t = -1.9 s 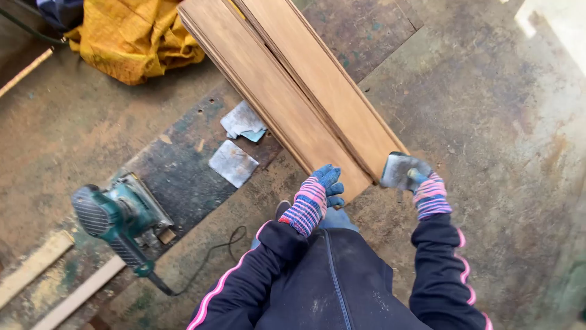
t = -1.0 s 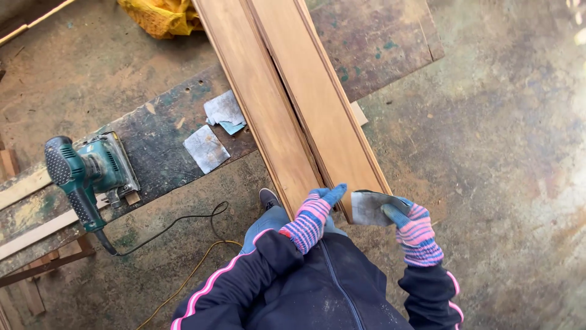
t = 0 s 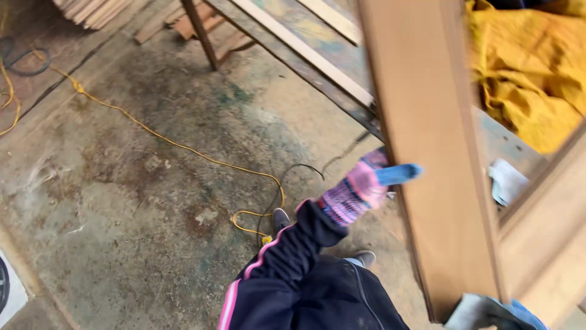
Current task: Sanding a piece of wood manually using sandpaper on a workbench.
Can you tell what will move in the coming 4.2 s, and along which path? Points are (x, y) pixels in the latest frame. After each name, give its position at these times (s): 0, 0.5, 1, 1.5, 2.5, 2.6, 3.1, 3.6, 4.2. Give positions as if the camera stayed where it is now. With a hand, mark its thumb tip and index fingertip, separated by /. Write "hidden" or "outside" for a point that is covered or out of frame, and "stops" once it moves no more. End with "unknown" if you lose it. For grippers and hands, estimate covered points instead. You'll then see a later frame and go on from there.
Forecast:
grooved wooden plank: (428, 124) (248, 136) (292, 92) (308, 76) (301, 67) (304, 72) (311, 65) (311, 73) (312, 60)
folded grey-blue sandpaper: (424, 305) (368, 197) (383, 100) (424, 93) (362, 127) (365, 126) (412, 90) (329, 76) (374, 76)
left hand: (389, 173)/(417, 154) (258, 177)/(266, 156) (300, 127)/(302, 111) (318, 99)/(311, 103) (261, 55)/(267, 46) (260, 58)/(261, 55) (276, 55)/(275, 34) (277, 71)/(280, 55) (278, 62)/(282, 47)

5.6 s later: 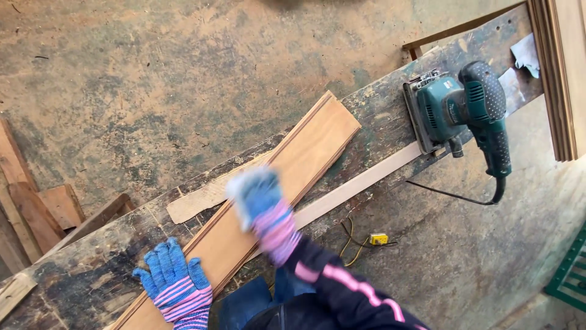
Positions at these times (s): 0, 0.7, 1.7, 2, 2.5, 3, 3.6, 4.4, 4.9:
grooved wooden plank: (240, 225) (242, 220) (249, 216) (250, 215) (243, 224) (244, 226) (247, 215) (234, 222) (242, 211)
folded grey-blue sandpaper: (249, 192) (295, 173) (212, 231) (342, 109) (342, 146) (331, 157) (385, 80) (276, 204) (241, 201)
left hand: (197, 259)/(172, 241) (198, 256)/(173, 239) (187, 252)/(150, 240) (182, 260)/(141, 250) (184, 262)/(148, 247) (186, 260)/(154, 245) (192, 252)/(161, 237) (192, 246)/(163, 229) (187, 250)/(157, 234)
right hand: (260, 202)/(256, 187) (301, 181)/(296, 166) (232, 226)/(216, 211) (328, 138)/(322, 121) (339, 170)/(326, 155) (316, 180)/(309, 170) (358, 110)/(357, 108) (289, 213)/(277, 197) (256, 202)/(246, 188)

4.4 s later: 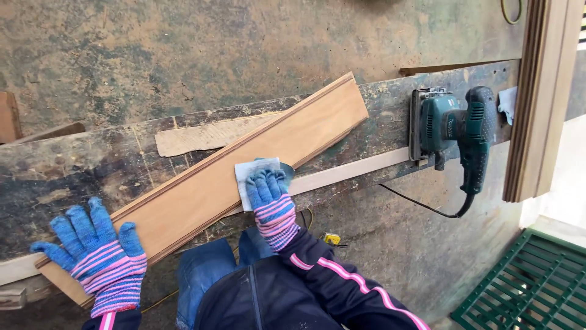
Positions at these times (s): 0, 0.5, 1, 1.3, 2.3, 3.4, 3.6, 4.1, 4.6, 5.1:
grooved wooden plank: (215, 185) (229, 175) (235, 186) (221, 191) (178, 213) (169, 235) (162, 237) (166, 240) (176, 227) (203, 205)
folded grey-blue sandpaper: (260, 179) (228, 164) (273, 160) (229, 189) (224, 171) (182, 242) (195, 235) (170, 255) (192, 226) (150, 255)
left hand: (155, 201)/(123, 173) (149, 204)/(114, 177) (159, 208)/(120, 182) (127, 218)/(66, 216) (53, 268)/(55, 275) (60, 270)/(76, 275) (61, 273)/(74, 274) (67, 268)/(79, 273) (60, 264)/(69, 278) (66, 259)/(71, 269)
right hand: (270, 191)/(263, 171) (245, 170)/(239, 152) (277, 179)/(270, 155) (244, 209)/(221, 203) (237, 190)/(217, 186) (195, 252)/(172, 256) (207, 246)/(186, 250) (185, 264)/(160, 272) (205, 241)/(183, 241) (167, 268)/(148, 262)

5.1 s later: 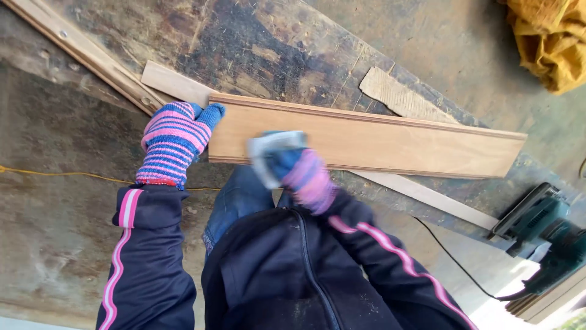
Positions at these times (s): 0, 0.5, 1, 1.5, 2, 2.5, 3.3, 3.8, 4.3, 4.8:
grooved wooden plank: (364, 142) (373, 147) (366, 147) (384, 147) (385, 142) (387, 144) (402, 145) (406, 145) (404, 145) (388, 148)
folded grey-blue sandpaper: (274, 154) (258, 136) (352, 126) (495, 154) (478, 152) (459, 148) (480, 150) (493, 168) (493, 158) (429, 150)
left hand: (218, 109)/(196, 121) (228, 109)/(202, 121) (230, 109)/(204, 129) (275, 116)/(245, 96) (348, 125)/(343, 93) (357, 126)/(352, 100) (385, 123)/(374, 90) (384, 121)/(374, 86) (379, 123)/(370, 89) (358, 124)/(353, 92)
right hand: (278, 175)/(270, 159) (266, 155)/(260, 142) (340, 141)/(347, 121) (469, 159)/(481, 145) (463, 160)/(471, 148) (451, 168)/(460, 148) (466, 163)/(477, 147) (467, 176)/(478, 164) (469, 174)/(479, 158) (420, 176)/(431, 153)

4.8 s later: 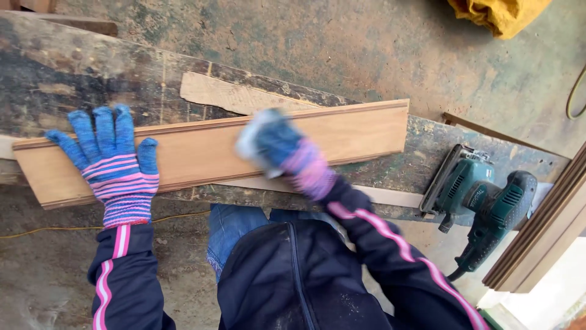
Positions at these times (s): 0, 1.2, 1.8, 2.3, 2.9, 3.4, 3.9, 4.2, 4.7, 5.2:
grooved wooden plank: (223, 150) (176, 155) (157, 160) (129, 154) (143, 164) (94, 182) (83, 188) (77, 189) (74, 179) (66, 176)
folded grey-blue sandpaper: (262, 139) (18, 176) (21, 153) (139, 145) outside (63, 175) (114, 183) outside (14, 165) (62, 192)
left hand: (153, 141)/(117, 110) (49, 208)/(61, 206) (31, 208)/(45, 207) (16, 210)/(35, 202) (23, 207)/(50, 203) (6, 218)/(35, 211) (2, 218)/(23, 212) (1, 216)/(24, 215) (4, 210)/(29, 212) outside/(20, 210)
right hand: (268, 172)/(259, 144) (54, 203)/(13, 187) (32, 185)/outside (155, 167)/(130, 156) outside (79, 188)/(65, 188) (123, 195)/(112, 196) outside (39, 181)/(24, 180) (75, 205)/(57, 205)

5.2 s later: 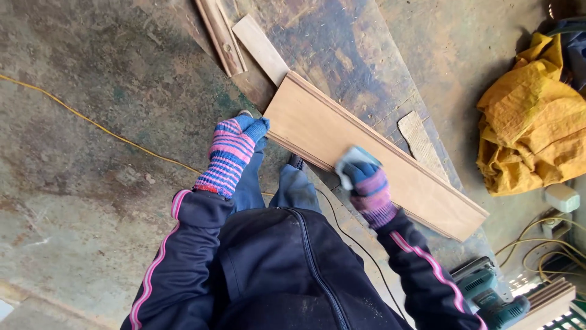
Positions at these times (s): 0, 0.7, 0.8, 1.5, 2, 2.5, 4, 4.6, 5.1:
grooved wooden plank: (374, 161) (377, 156) (381, 162) (382, 162) (385, 165) (391, 165) (414, 191) (388, 178) (386, 174)
folded grey-blue sandpaper: (355, 165) (334, 123) (312, 102) (341, 150) (316, 126) (291, 96) (438, 220) (472, 239) (451, 208)
left hand: (266, 123)/(262, 129) (270, 120)/(261, 131) (271, 120)/(263, 127) (271, 117)/(266, 126) (270, 117)/(267, 123) (272, 125)/(269, 123) (351, 131)/(335, 113) (377, 135)/(384, 115) (377, 130)/(384, 109)
right hand: (344, 175)/(340, 168) (326, 148)/(324, 134) (308, 131)/(307, 121) (334, 168)/(326, 154) (312, 148)/(308, 139) (287, 128)/(284, 116) (424, 217)/(436, 215) (430, 209)/(441, 201) (441, 209)/(448, 201)

